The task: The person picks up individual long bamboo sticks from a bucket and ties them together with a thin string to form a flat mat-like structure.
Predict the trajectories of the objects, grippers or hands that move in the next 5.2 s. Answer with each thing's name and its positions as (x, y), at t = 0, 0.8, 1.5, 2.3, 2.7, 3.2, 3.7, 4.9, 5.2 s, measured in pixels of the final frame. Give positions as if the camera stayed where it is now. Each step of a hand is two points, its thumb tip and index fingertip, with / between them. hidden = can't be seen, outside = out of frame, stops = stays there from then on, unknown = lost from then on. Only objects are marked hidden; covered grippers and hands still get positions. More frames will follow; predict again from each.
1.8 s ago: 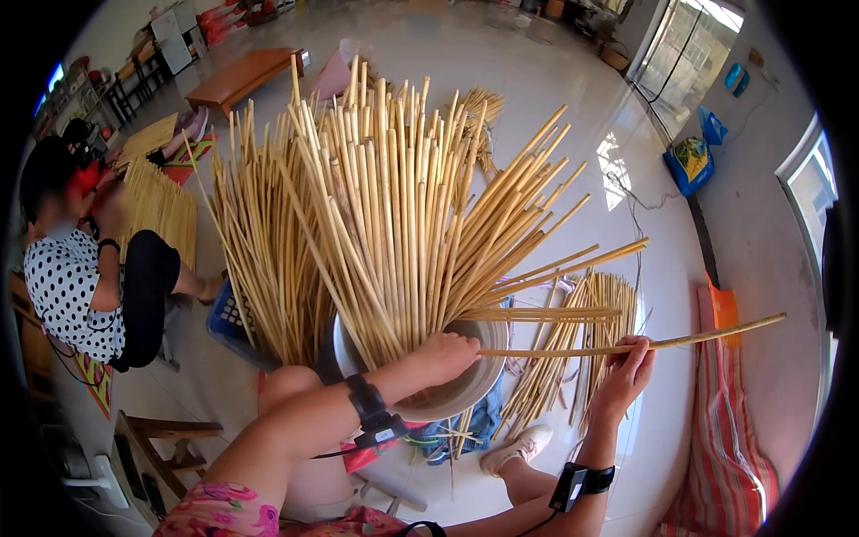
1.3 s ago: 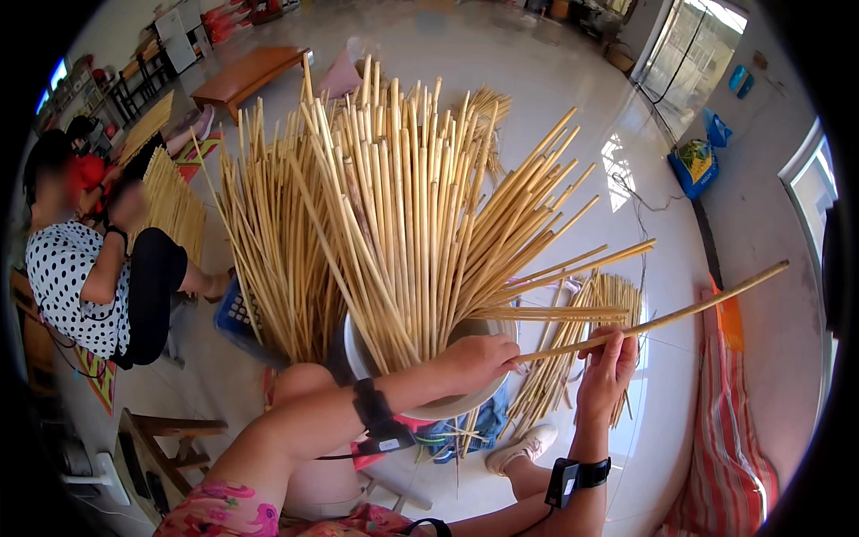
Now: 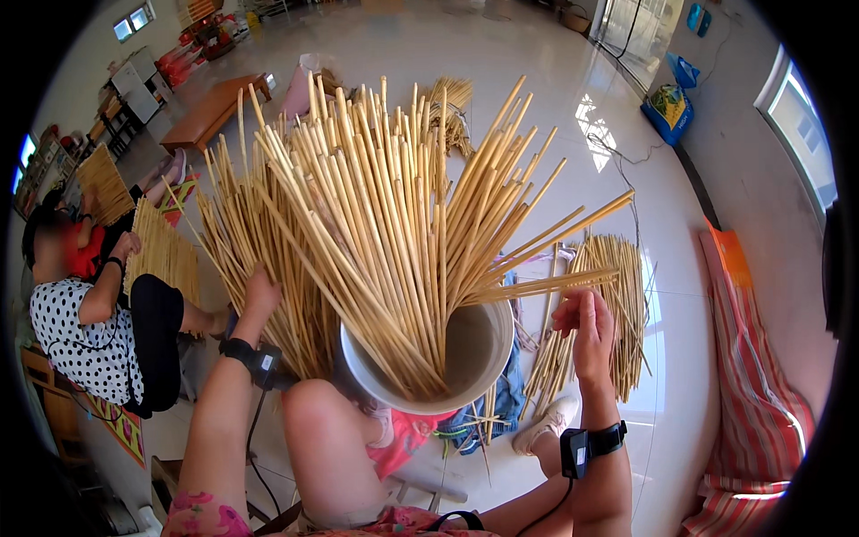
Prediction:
long bamboo stick: hidden (329, 248) (511, 302) (561, 311) (602, 304) (612, 307) (604, 310) (610, 308) (600, 301)
left hand: (276, 282)/(268, 274) (357, 264)/(338, 284) (513, 309)/(513, 297) (468, 337)/(468, 336) (481, 353)/(487, 359) (503, 344)/(478, 365) (503, 348)/(521, 345) (501, 336)/(501, 349) (535, 330)/(529, 341)
right hand: (589, 293)/(566, 295) (571, 292)/(547, 298) (484, 341)/(490, 333) (522, 328)/(521, 322) (617, 290)/(604, 296) (620, 296)/(607, 305) (622, 298)/(609, 307) (615, 300)/(602, 308) (551, 311)/(549, 322)

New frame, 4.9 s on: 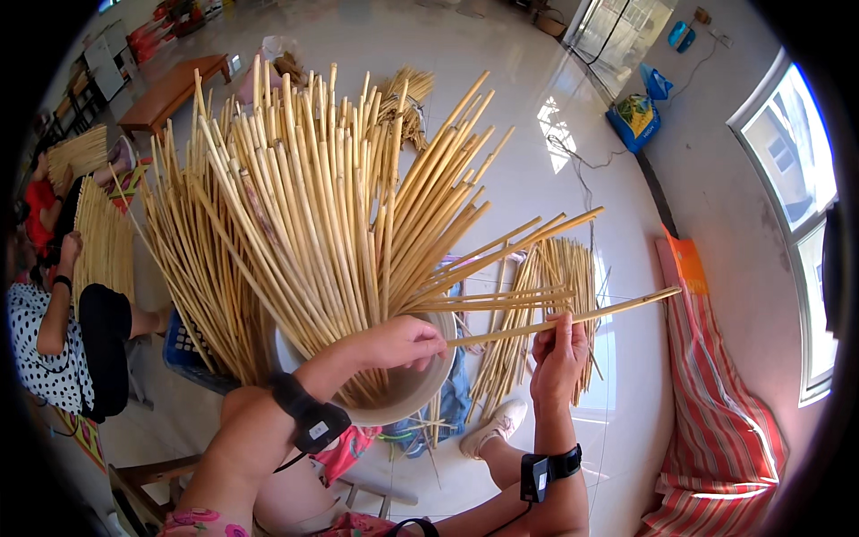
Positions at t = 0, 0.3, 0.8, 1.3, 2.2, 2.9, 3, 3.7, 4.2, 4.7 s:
long bamboo stick: (561, 322) (551, 315) (560, 330) (552, 324) (556, 332) (543, 328) (545, 330) (521, 316) (568, 330) (559, 327)
left hand: (443, 347)/(443, 359) (480, 343)/(473, 353) (435, 350)/(428, 362) (457, 353)/(443, 368) (430, 351)/(414, 366) (422, 320)/(427, 328) (418, 324)/(414, 322) (438, 336)/(439, 347) (438, 362)/(444, 371) (430, 354)/(423, 368)
right hand: (568, 313)/(552, 322) (497, 324)/(495, 335) (590, 307)/(579, 325) (549, 318)/(534, 329) (592, 311)/(580, 332) (551, 314)/(543, 322) (538, 322)/(534, 327) (489, 328)/(488, 329) (603, 311)/(587, 324) (584, 309)/(569, 322)

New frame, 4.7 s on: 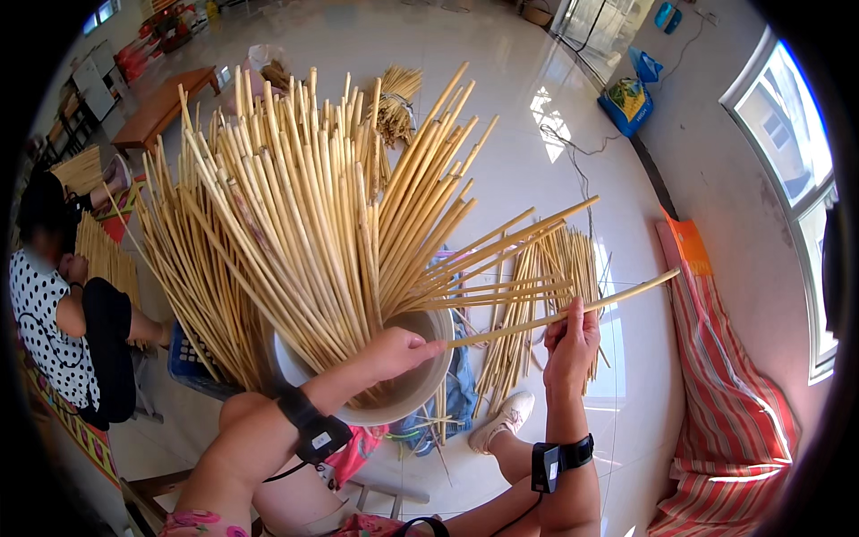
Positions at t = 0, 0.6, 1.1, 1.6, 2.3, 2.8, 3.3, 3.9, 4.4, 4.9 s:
long bamboo stick: (558, 317) (563, 319) (538, 319) (539, 296) (517, 300) (563, 331) (564, 336) (556, 323) (415, 293) (314, 230)
left hand: (431, 351)/(425, 365) (437, 338)/(435, 353) (412, 340)/(406, 340) (461, 334)/(464, 338) (474, 316)/(478, 337) (426, 361)/(414, 361) (410, 323)/(408, 315) (419, 342)/(418, 328) (445, 333)/(450, 306) (344, 269)/(349, 280)
right hand: (582, 298)/(569, 312) (582, 303)/(569, 315) (501, 323)/(501, 326) (490, 314)/(484, 319) (489, 314)/(473, 318) (648, 308)/(630, 315) (605, 324)/(587, 329) (567, 314)/(556, 314) (537, 312)/(514, 306) (400, 353)/(408, 358)

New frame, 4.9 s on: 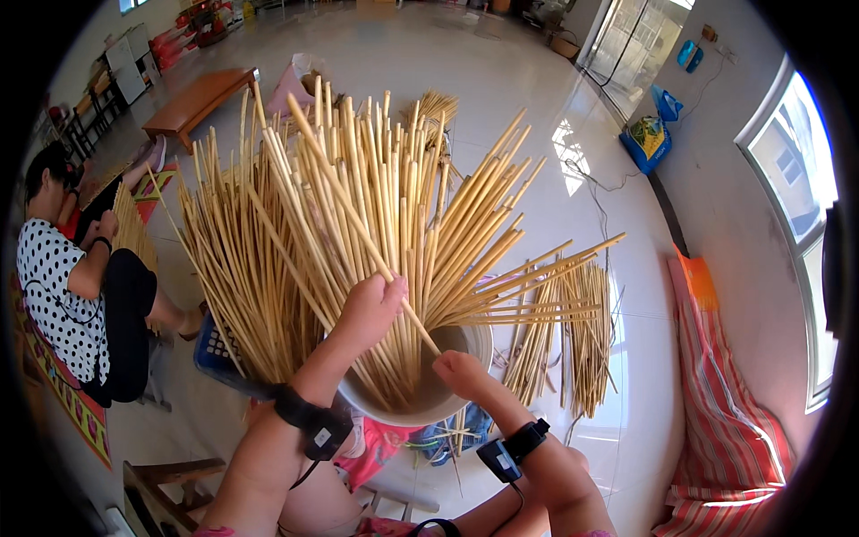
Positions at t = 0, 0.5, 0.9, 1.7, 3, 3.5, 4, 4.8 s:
long bamboo stick: (368, 242) (377, 243) (392, 256) (412, 228) (186, 245) (242, 264) hidden hidden
left hand: (401, 279)/(401, 290) (402, 287)/(387, 303) (421, 298)/(403, 309) (430, 265)/(427, 283) (206, 249)/(219, 259) (274, 280)/(269, 286) (291, 278)/(290, 286) (421, 276)/(407, 269)
right hand: (434, 363)/(439, 368) (441, 363)/(442, 361) (432, 373)/(435, 371) (437, 383)/(443, 371) (550, 374)/(546, 358) (450, 415)/(443, 404) (457, 364)/(454, 355) (450, 365)/(449, 355)

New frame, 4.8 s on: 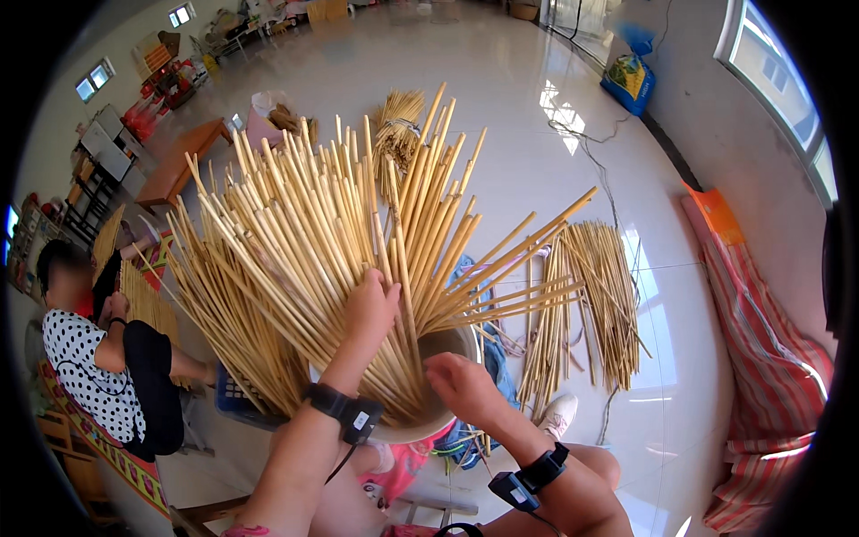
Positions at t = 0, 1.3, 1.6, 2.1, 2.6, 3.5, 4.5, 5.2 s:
long bamboo stick with dark stains: (385, 275) (495, 330) (489, 336) (580, 312) (576, 313) (561, 310) (563, 317) (568, 317)
left hand: (397, 286)/(383, 281) (433, 351)/(431, 341) (447, 356)/(451, 364) (465, 373)/(472, 375) (477, 365)/(461, 383) (484, 353)/(475, 371) (437, 377)/(455, 371) (458, 363)/(455, 369)
right hand: (433, 375)/(433, 364) (479, 337)/(485, 336) (474, 346)/(478, 342) (594, 294)/(581, 304) (558, 315)/(548, 323) (538, 313)/(530, 322) (580, 300)/(567, 315) (574, 308)/(564, 319)

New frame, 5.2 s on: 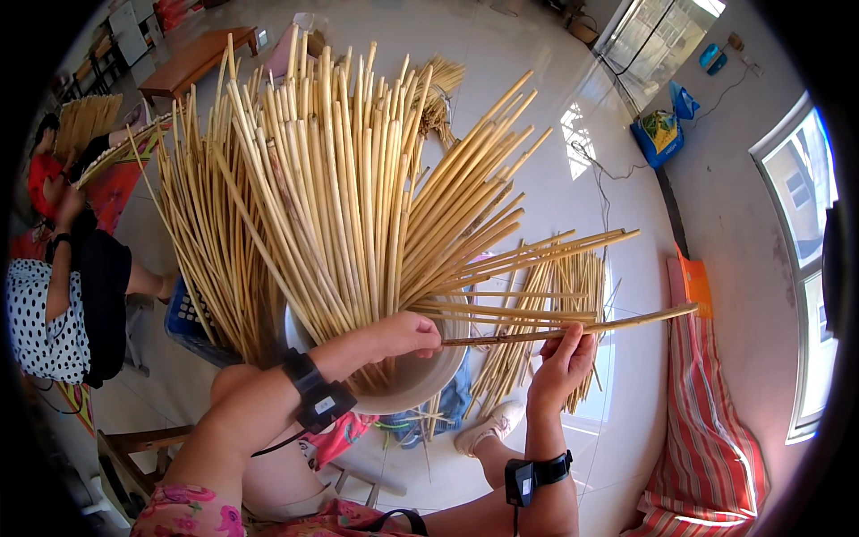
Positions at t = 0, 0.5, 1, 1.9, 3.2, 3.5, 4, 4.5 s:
long bamboo stick with dark stains: (566, 332) (567, 332) (511, 336) (584, 342) stops
left hand: (443, 345)/(437, 350) (444, 329)/(443, 331) (408, 321)/(411, 314) (428, 353)/(449, 349) (437, 348)/(447, 346) (441, 341)/(447, 337) (435, 343)/(451, 339) (439, 352)/(443, 348)
right hand: (578, 326)/(563, 333) (559, 326)/(553, 329) (476, 336)/(483, 336) (628, 334)/(610, 338) (627, 334)/(609, 340) (622, 334)/(605, 341) (627, 336)/(610, 340) (606, 341)/(587, 340)

